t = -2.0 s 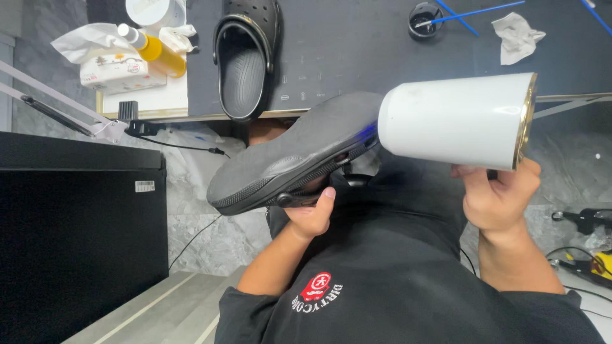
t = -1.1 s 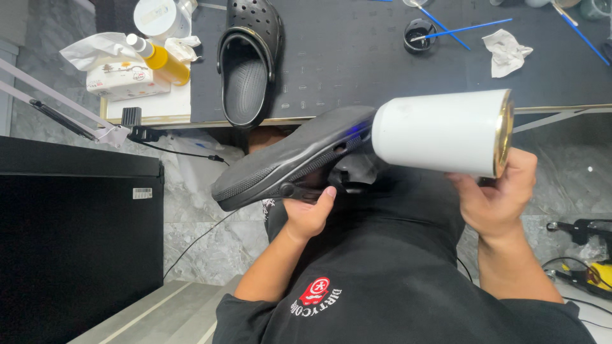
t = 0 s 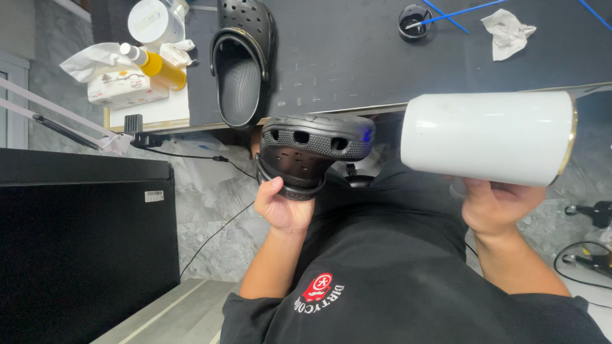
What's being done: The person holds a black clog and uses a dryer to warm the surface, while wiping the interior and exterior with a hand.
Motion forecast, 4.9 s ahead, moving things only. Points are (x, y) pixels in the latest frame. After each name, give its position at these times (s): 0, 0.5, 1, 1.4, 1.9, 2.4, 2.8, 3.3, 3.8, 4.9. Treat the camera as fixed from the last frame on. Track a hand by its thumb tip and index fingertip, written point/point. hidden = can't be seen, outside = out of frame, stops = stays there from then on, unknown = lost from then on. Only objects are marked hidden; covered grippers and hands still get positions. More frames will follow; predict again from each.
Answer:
black clog: (311, 151) (312, 158) (309, 168) (306, 170) (314, 167) (310, 155) (310, 151) (306, 154) (297, 157) (294, 159)
white hair dryer with gold rim: (490, 138) (490, 174) (493, 200) (499, 204) (508, 187) (503, 168) (491, 124) (478, 117) (473, 118) (423, 172)
left hand: (278, 181)/(278, 145) (280, 184)/(281, 146) (280, 188)/(291, 148) (271, 181)/(288, 149) (282, 196)/(279, 151) (275, 188)/(275, 150) (282, 187)/(285, 147) (290, 199)/(290, 156) (305, 202)/(293, 165) (347, 185)/(336, 155)
right hand: (467, 171)/(475, 153) (464, 175)/(476, 139) (443, 162)/(441, 126) (448, 165)/(449, 129) (467, 166)/(489, 131) (470, 167)/(487, 152) (466, 162)/(478, 140) (460, 157)/(489, 138) (465, 156)/(504, 146) (446, 172)/(472, 163)

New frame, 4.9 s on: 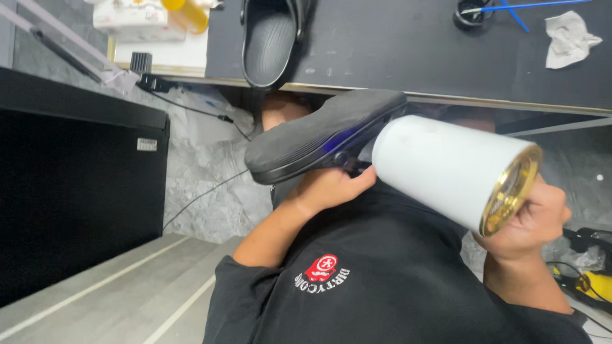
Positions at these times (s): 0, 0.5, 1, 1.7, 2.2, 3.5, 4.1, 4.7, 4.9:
black clog: (325, 136) (361, 137) (373, 140) (373, 136) (368, 133) (372, 139) (368, 140) (358, 135) (355, 133)
white hair dryer with gold rim: (457, 173) (517, 187) (525, 185) (495, 174) (466, 148) (482, 112) (472, 135) (470, 125) (462, 132)
left hand: (376, 172)/(369, 140) (386, 180)/(365, 163) (384, 192)/(363, 176) (389, 203)/(365, 179) (385, 203)/(361, 179) (376, 205)/(356, 181) stops
right hand: (482, 177)/(513, 173) (516, 185)/(551, 172) (538, 192)/(568, 174) (526, 197)/(535, 176) (511, 172)/(556, 145) (524, 166)/(554, 137) (529, 164)/(549, 129) (511, 171)/(538, 116) (505, 176)/(527, 121)

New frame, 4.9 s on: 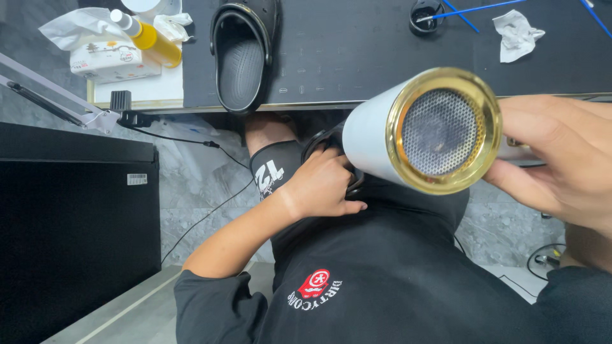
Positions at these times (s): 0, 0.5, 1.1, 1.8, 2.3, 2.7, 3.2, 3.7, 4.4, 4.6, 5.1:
black clog: (331, 140) (328, 139) (329, 138) (328, 139) (330, 141) (350, 150) (355, 147) (338, 138) (355, 146) (354, 149) (357, 151)
white hair dryer with gold rim: (422, 132) (410, 152) (413, 138) (410, 144) (410, 133) (437, 93) (486, 65) (424, 128) (505, 89) (495, 114) (482, 229)
left hand: (360, 211)/(339, 187) (363, 208)/(359, 173) (358, 211)/(338, 185) (360, 210)/(342, 183) (360, 212)/(338, 187) (359, 213)/(338, 187) (358, 211)/(339, 185) (358, 210)/(335, 185) (361, 213)/(341, 185) (363, 213)/(349, 183) (361, 214)/(340, 186)
right hand: (467, 170)/(476, 116) (464, 169)/(466, 124) (467, 160)/(472, 117) (465, 158)/(466, 117) (463, 153)/(467, 112) (473, 139)/(491, 95) (500, 118)/(508, 90) (465, 159)/(473, 115) (512, 183)/(521, 135) (517, 200)/(531, 150) (513, 235)/(530, 172)

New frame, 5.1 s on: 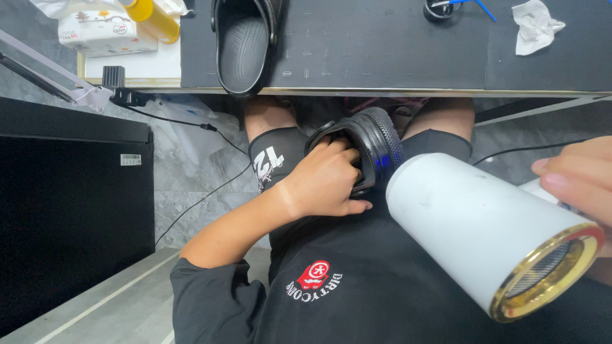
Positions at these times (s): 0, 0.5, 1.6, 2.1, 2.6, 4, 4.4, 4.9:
white hair dryer with gold rim: (490, 232) (472, 220) (470, 192) (467, 199) (464, 198) (482, 190) (475, 202) (481, 188)
right hand: (521, 240)/(547, 177) (517, 232)/(535, 178) (507, 191)/(526, 149) (508, 197)/(521, 154) (507, 196)/(522, 152) (520, 213)/(535, 154) (522, 213)/(521, 152) (522, 206)/(533, 150)

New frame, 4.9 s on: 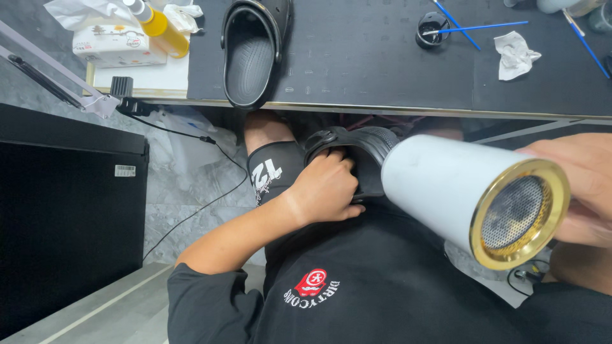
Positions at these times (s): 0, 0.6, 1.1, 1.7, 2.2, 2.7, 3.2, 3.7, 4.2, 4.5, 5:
black clog: (359, 153) (358, 152) (359, 153) (358, 153) (358, 152) (359, 153) (360, 155) (359, 153) (356, 150) (346, 143) (341, 141)
white hair dryer with gold rim: (474, 198) (466, 203) (474, 194) (477, 195) (470, 202) (477, 198) (483, 190) (477, 184) (477, 183) (460, 182) (444, 191)
right hand: (511, 216)/(520, 163) (506, 217)/(515, 165) (508, 225)/(512, 168) (509, 226)/(512, 170) (504, 218)/(518, 165) (511, 224)/(517, 166) (510, 231)/(513, 169) (502, 213)/(521, 163) (500, 217)/(515, 166) (483, 195)/(507, 154) (474, 191)/(493, 157)

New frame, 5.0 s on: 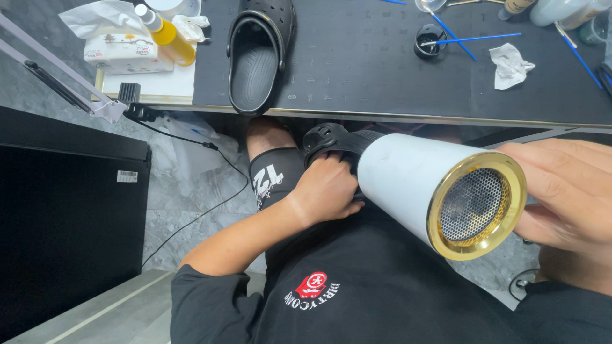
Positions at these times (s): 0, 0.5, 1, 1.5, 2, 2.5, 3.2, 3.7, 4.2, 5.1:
black clog: (342, 146) (344, 146) (345, 146) (346, 146) (358, 158) (357, 156) (354, 151) (345, 145) (313, 144) (307, 143)
white hair dryer with gold rim: (442, 192) (441, 199) (444, 202) (455, 196) (495, 165) (501, 154) (462, 186) (437, 181) (423, 193) (451, 159)
left hand: (358, 207)/(343, 187) (358, 206)/(343, 188) (359, 207)/(343, 188) (359, 207)/(341, 188) (360, 208)/(343, 186) (362, 211)/(343, 186) (363, 214)/(341, 189) (362, 213)/(340, 189) (363, 196)/(361, 168) (334, 172)/(331, 151)
right hand: (471, 193)/(488, 159) (470, 206)/(486, 163) (474, 214)/(489, 165) (481, 215)/(500, 167) (494, 213)/(504, 164) (485, 212)/(497, 166) (481, 210)/(495, 168) (477, 172)/(488, 146) (445, 192)/(471, 169) (459, 166)/(477, 168)

